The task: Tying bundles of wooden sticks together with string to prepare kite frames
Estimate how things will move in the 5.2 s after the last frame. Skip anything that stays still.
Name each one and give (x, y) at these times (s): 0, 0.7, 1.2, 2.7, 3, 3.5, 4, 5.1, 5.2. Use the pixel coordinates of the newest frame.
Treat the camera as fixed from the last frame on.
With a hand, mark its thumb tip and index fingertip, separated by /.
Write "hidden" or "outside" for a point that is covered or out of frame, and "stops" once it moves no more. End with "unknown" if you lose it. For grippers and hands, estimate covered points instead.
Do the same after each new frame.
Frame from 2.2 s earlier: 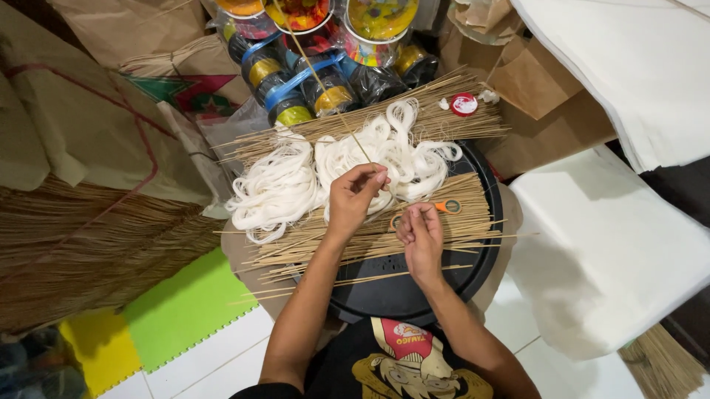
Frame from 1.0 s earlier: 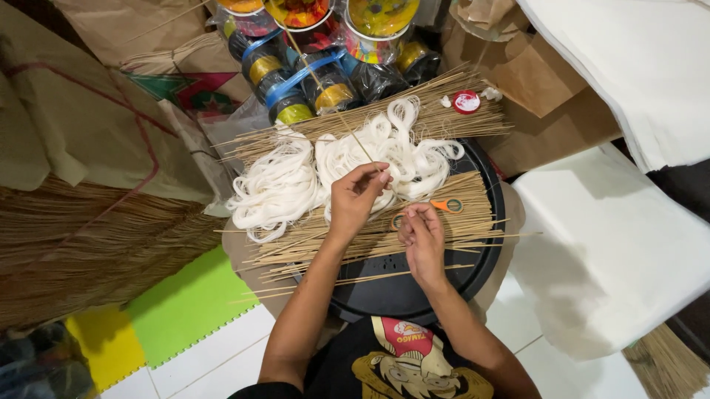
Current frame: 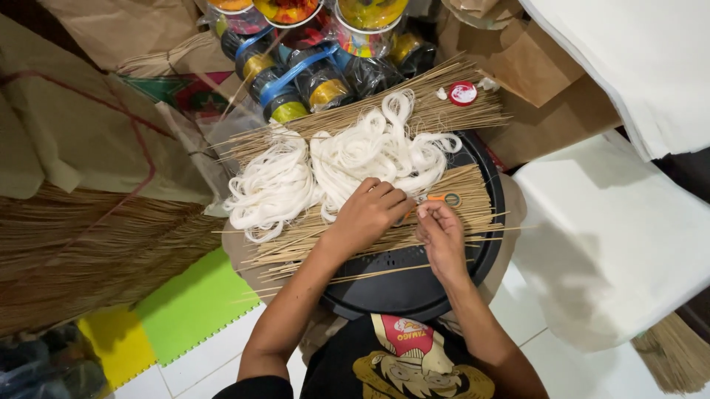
crossed-stick kite frame with string: (277, 135) (272, 209) (275, 213) (276, 221) (276, 220) (277, 217) (276, 222) (284, 206) (285, 203)
right hand: (421, 213)/(419, 213) (423, 212)/(418, 212) (423, 211)/(419, 208) (425, 211)/(421, 208) (421, 213)/(417, 209) (420, 212)/(416, 207) (419, 211)/(416, 204) (420, 205)/(418, 201) (423, 202)/(420, 198)

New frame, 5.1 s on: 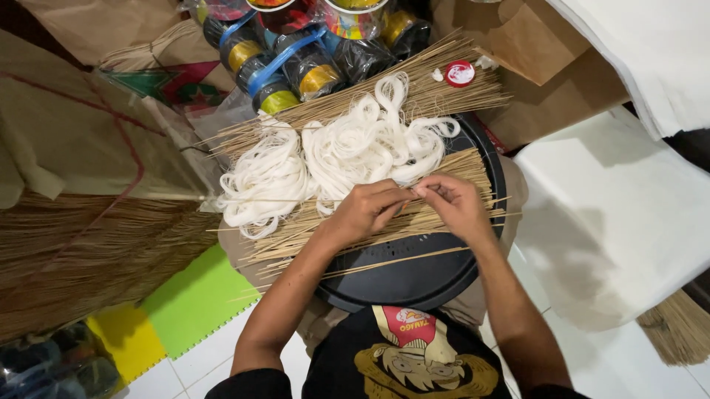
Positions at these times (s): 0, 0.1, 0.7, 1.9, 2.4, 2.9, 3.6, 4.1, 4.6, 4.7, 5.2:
crossed-stick kite frame with string: (277, 201) (278, 197) (279, 199) (280, 193) (281, 190) (286, 183) (287, 193) (287, 190) (288, 190) (290, 189) (289, 184)
right hand: (418, 192)/(416, 188) (421, 189)/(418, 185) (427, 192)/(422, 187) (430, 194)/(425, 189) (428, 197)/(422, 194) (432, 193)/(427, 191) (432, 200)/(427, 197) (428, 203)/(423, 200) (431, 201)/(425, 198) (435, 194)/(429, 192) (436, 194)/(432, 191)

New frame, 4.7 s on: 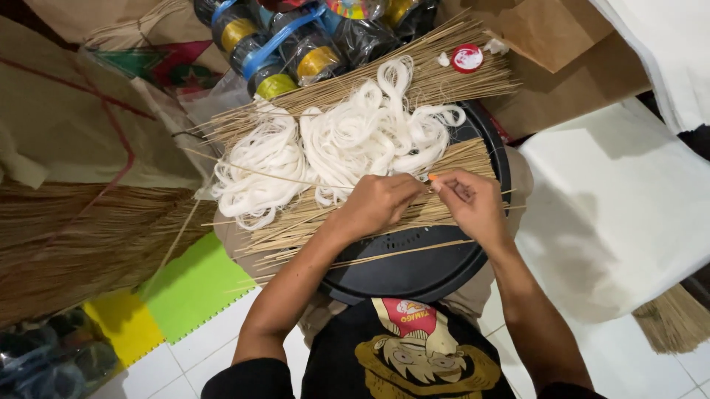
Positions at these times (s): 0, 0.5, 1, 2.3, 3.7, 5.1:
crossed-stick kite frame with string: (288, 180) (287, 174) (285, 182) (288, 184) (303, 173) (311, 159)
left hand: (416, 193)/(420, 196) (414, 189)/(420, 191) (416, 190)/(420, 193) (418, 144)/(424, 138) (443, 87)/(449, 81) (434, 36)/(443, 18)
right hand: (439, 187)/(433, 184) (439, 186)/(435, 183) (439, 189)/(433, 185) (416, 198)/(403, 199) (406, 209)/(390, 211) (376, 237)/(365, 248)

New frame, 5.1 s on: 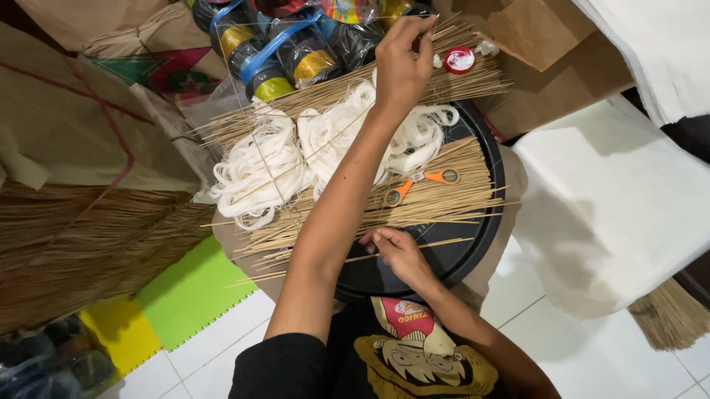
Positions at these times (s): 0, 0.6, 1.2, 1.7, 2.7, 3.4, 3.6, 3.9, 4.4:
crossed-stick kite frame with string: (308, 157) (310, 156) (309, 154) (293, 171) (303, 172) (297, 180) (297, 170) (299, 173) (286, 167)
left hand: (427, 35)/(434, 18) (423, 30)/(431, 11) (421, 21)/(428, 1) (392, 35)/outside (398, 235)/(393, 233) (397, 214)/(391, 215) (408, 222)/(401, 221) (407, 230)/(401, 230) (356, 111)/(352, 99)
right hand: (374, 234)/(363, 245) (354, 266)/(347, 279) (341, 274)/(335, 283) (374, 251)/(368, 265) (424, 223)/(413, 230) (432, 218)/(418, 222) (430, 219)/(416, 222) (431, 200)/(418, 202) (439, 201)/(432, 198)

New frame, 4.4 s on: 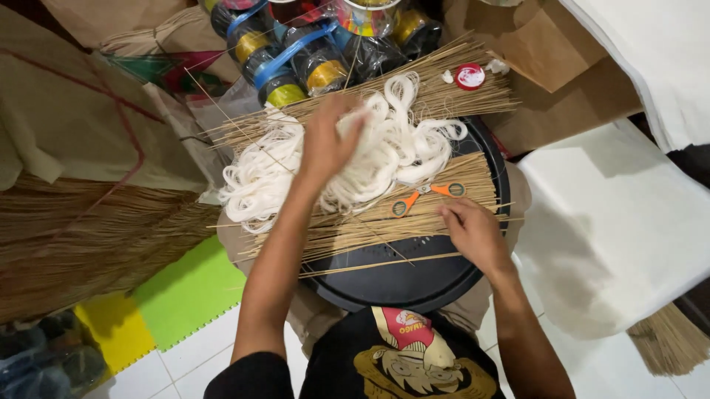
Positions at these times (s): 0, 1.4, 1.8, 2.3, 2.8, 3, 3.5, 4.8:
crossed-stick kite frame with string: (294, 172) (288, 162) (288, 161) (290, 165) (281, 159) (281, 160) (268, 165) (301, 191)
left hand: (366, 120)/(362, 109) (363, 57)/(369, 56) (366, 57)/(371, 58) (358, 52)/(367, 52) (349, 45)/(354, 43) (343, 43)/(346, 44) (335, 45)/(338, 46) (329, 46)/(318, 38)
right hand: (442, 212)/(436, 208) outside outside (392, 14)/(383, 18) (404, 77)/(392, 84) (407, 108)/(397, 112) (419, 165)/(409, 172) (434, 232)/(424, 239)

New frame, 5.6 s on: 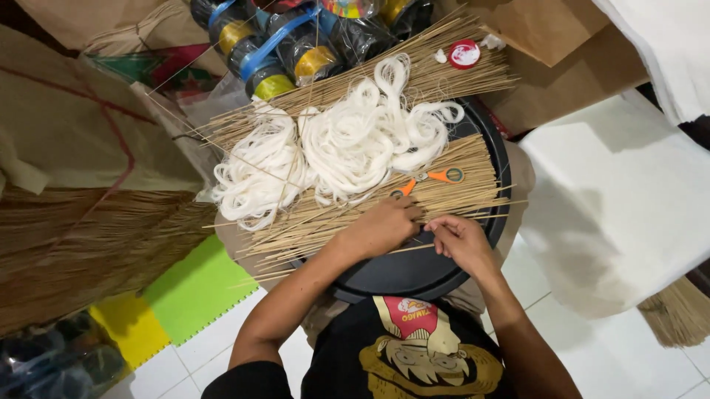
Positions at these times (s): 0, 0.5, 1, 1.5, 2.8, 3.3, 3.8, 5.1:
crossed-stick kite frame with string: (302, 186) (301, 185) (300, 186) (297, 188) (297, 146) (296, 138) (300, 140) (230, 129)
left hand: (416, 233)/(412, 232) (417, 235)/(413, 227) (424, 217)/(428, 210) (430, 230)/(420, 221) (311, 58)/(312, 66) (312, 41)/(314, 47) (291, 19)/(301, 26) outside
right hand: (435, 227)/(426, 230) (438, 226)/(430, 231) (437, 228)/(429, 233) (435, 231)/(428, 234) outside unknown

